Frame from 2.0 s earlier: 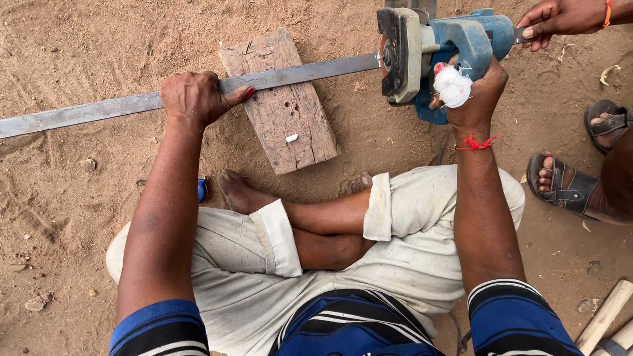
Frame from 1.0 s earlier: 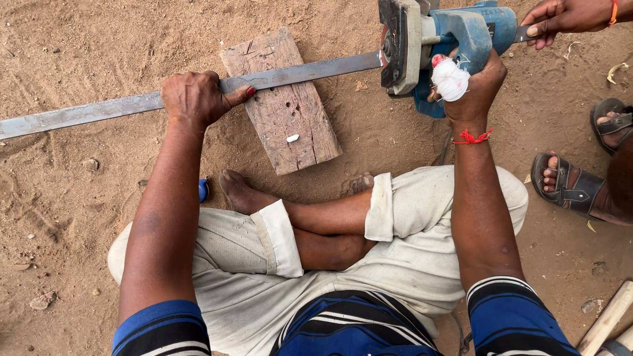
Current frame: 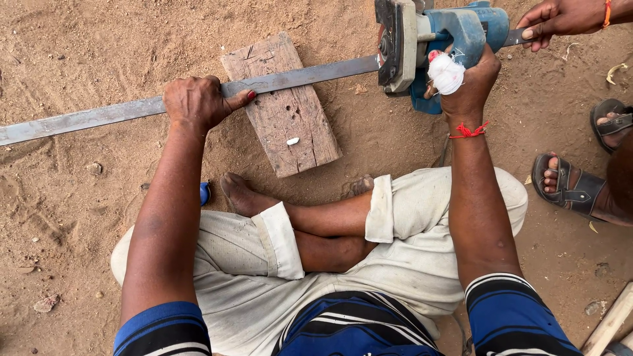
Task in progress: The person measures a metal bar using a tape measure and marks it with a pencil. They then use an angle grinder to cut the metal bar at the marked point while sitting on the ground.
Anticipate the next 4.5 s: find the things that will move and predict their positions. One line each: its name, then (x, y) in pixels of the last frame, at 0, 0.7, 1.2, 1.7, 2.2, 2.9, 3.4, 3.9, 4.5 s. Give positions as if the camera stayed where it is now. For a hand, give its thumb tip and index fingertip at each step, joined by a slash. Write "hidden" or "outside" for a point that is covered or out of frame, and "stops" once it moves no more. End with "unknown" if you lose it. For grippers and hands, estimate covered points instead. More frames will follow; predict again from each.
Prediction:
blue electric cutter: (441, 48) (441, 48) (440, 46) (441, 47) (440, 46) (440, 48) (441, 48) (441, 50) (443, 64)
right hand: (434, 49)/(446, 50) (434, 48)/(445, 48) (432, 47)/(445, 46) (432, 46)/(444, 46) (433, 46)/(445, 44) (433, 48)/(446, 47) (435, 48)/(446, 49) (434, 50)/(446, 49) (441, 62)/(450, 61)

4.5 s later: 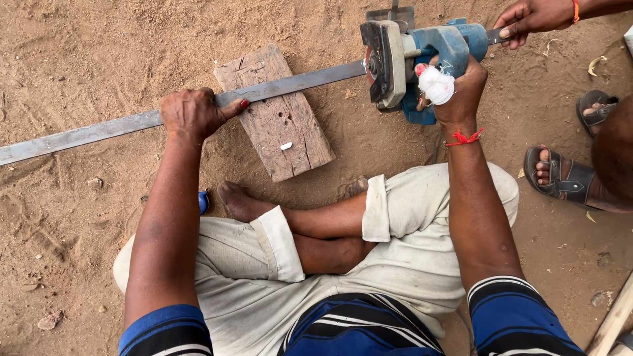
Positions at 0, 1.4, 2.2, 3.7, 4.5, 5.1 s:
blue electric cutter: (423, 64) (424, 76) (462, 74) (484, 84) (476, 83) (474, 89)
long flat metal bar: (180, 112) (178, 114) (202, 117) stops
left hand: (247, 108)/(204, 117) (249, 108)/(207, 116) (317, 198)/(268, 174) (318, 218)/(292, 201) (285, 227)/(240, 180) (182, 124)/(172, 121)
right hand: (421, 63)/(430, 62) (413, 80)/(427, 79) (471, 62)/(479, 63) (497, 78)/(498, 83) (486, 77)/(488, 78) (495, 86)/(492, 91)

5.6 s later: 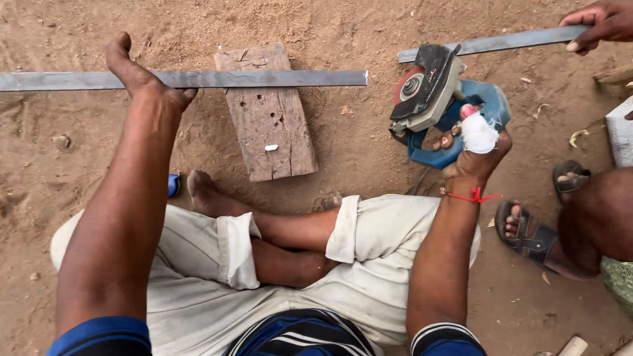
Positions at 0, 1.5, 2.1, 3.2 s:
blue electric cutter: (445, 104) (464, 68) (459, 67) (507, 64)
long flat metal bar: (180, 79) hidden hidden outside
small white chalk piece: (271, 147) (280, 98) hidden hidden
blue tape measure: (173, 185) (173, 185) (201, 159) (186, 132)
left hand: (127, 42)/(146, 59) (274, 103)/(271, 98) (201, 174)/(181, 155) (189, 127)/(165, 117)
right hand: (468, 107)/(472, 109) (493, 59)/(491, 71) (514, 74)/(501, 88) (601, 45)/(579, 59)

